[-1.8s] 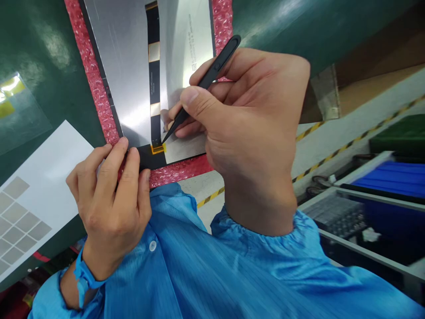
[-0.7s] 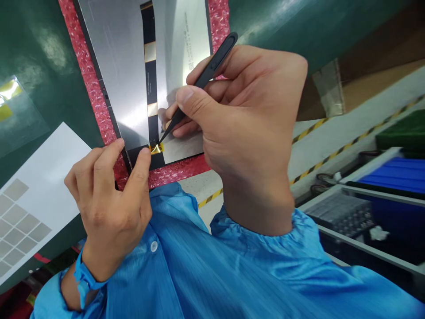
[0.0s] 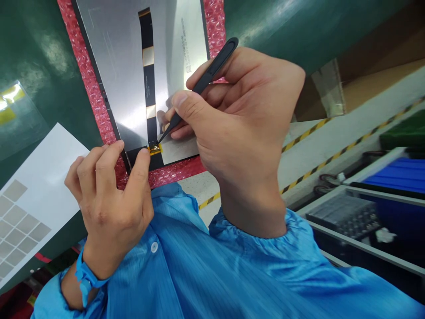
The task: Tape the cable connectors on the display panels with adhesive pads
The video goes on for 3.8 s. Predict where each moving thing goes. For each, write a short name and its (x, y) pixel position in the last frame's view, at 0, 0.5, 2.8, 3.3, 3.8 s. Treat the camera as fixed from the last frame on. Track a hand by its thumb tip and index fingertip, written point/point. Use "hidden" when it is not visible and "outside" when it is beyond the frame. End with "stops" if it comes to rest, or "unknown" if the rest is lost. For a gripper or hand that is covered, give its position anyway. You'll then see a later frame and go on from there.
black tweezers: (199, 90) (209, 87) hidden hidden hidden
right hand: (165, 93)/(181, 94) (185, 83)/(198, 86) unknown

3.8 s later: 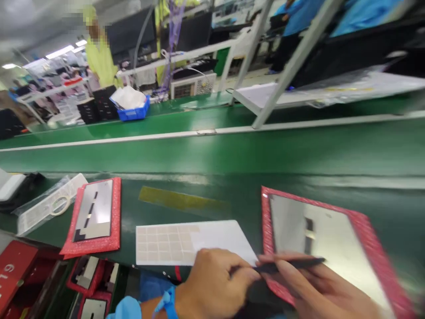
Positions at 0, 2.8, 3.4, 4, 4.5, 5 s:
black tweezers: hidden (286, 220) (401, 250) outside outside outside
gray adhesive pad: hidden (254, 238) (329, 249) (347, 254) (349, 253) (357, 262)
left hand: (251, 271)/(255, 278) (209, 217)/(211, 217) (275, 215)/(264, 215) (329, 247)/(322, 254) (333, 245)/(328, 251) (336, 246)/(334, 258)

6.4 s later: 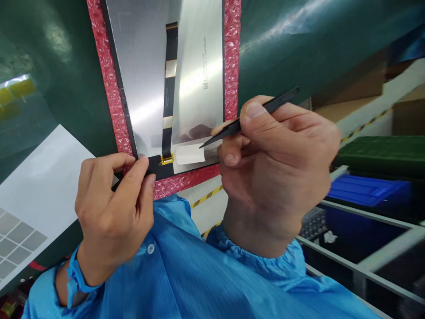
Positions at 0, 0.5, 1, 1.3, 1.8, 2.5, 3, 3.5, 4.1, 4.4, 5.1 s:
black tweezers: (249, 117) (233, 124) (229, 124) (229, 124) (228, 124) (230, 123) (230, 122) (232, 122) (227, 122) (230, 115) (229, 125)
gray adhesive pad: (190, 155) (173, 163) (170, 162) (169, 161) (168, 162) (168, 161) (168, 161) (167, 161) (164, 156) stops
left hand: (143, 178)/(149, 162) (144, 178)/(145, 162) (146, 178)/(151, 166) (145, 177)/(150, 165) (146, 177)/(156, 165) (146, 178)/(159, 164) (147, 178)/(161, 165) (145, 180)/(161, 166) (139, 178)/(153, 163) (136, 178)/(149, 161) (148, 173)/(162, 149)
right hand: (239, 101)/(242, 125) (213, 115)/(221, 125) (209, 116)/(214, 127) (208, 116)/(212, 127) (209, 117)/(210, 128) (209, 116)/(212, 129) (207, 116)/(211, 130) (204, 117)/(209, 127) (204, 116)/(212, 128) (209, 112)/(216, 121) (214, 114)/(219, 121)

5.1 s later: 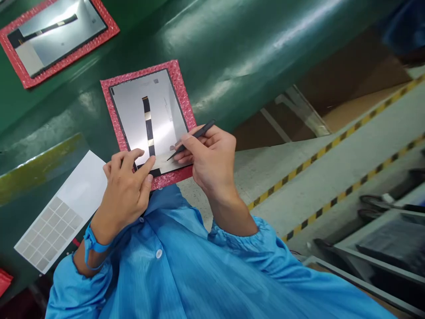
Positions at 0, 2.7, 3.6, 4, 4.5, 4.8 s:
black tweezers: (191, 141) hidden (198, 167) stops
display panel on pink bubble wrap: (58, 35) hidden (197, 102) stops
left hand: (147, 175)/(156, 160) (143, 180)/(145, 168) (151, 180)/(157, 166) (152, 180)/(158, 166) (151, 181)/(161, 167) (150, 182)/(162, 167)

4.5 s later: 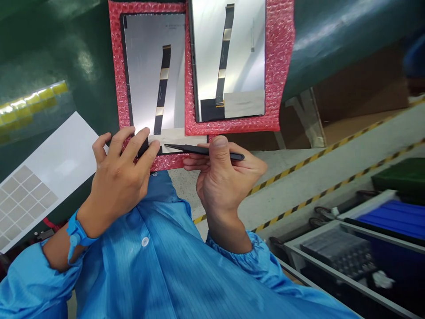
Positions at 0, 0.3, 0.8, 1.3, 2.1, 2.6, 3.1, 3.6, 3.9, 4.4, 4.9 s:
black tweezers: (204, 152) (206, 151) (204, 152) (205, 153) (204, 148) (204, 149) (202, 144) (210, 143) (207, 145) (207, 140) (202, 135)
left hand: (145, 161)/(160, 146) (144, 162)/(162, 146) (146, 161)/(162, 147) (146, 162)/(164, 144) (147, 162)/(165, 146) (148, 161)/(163, 144) (168, 147)/(159, 149) (160, 142)/(162, 151) (157, 140)/(158, 148) (144, 135)/(152, 138) (158, 139)/(160, 138)
right hand: (214, 132)/(200, 150) (216, 131)/(201, 151) (226, 132)/(200, 149) (220, 131)/(202, 151) (216, 123)/(217, 141) (220, 127)/(213, 142) (211, 120)/(210, 135) (218, 123)/(218, 138) (211, 125)/(213, 139) (216, 122)/(216, 134) (209, 116)/(206, 126)

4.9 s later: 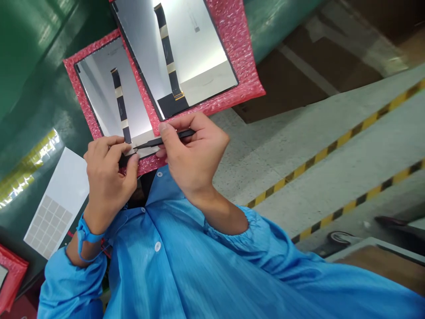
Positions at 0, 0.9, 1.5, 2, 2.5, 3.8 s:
black tweezers: (164, 140) (174, 133) (177, 131) (175, 137) (170, 141) (129, 189)
left hand: (133, 153)/(134, 151) (126, 146)/(129, 150) (125, 143)/(126, 147) (132, 166)/(138, 144) (120, 168)/(123, 149) unknown
right hand: (163, 123)/(165, 131) (176, 119)/(178, 128) (179, 115)/(180, 127) (176, 123)/(176, 130) (171, 128)/(175, 136) (111, 183)/(130, 177)

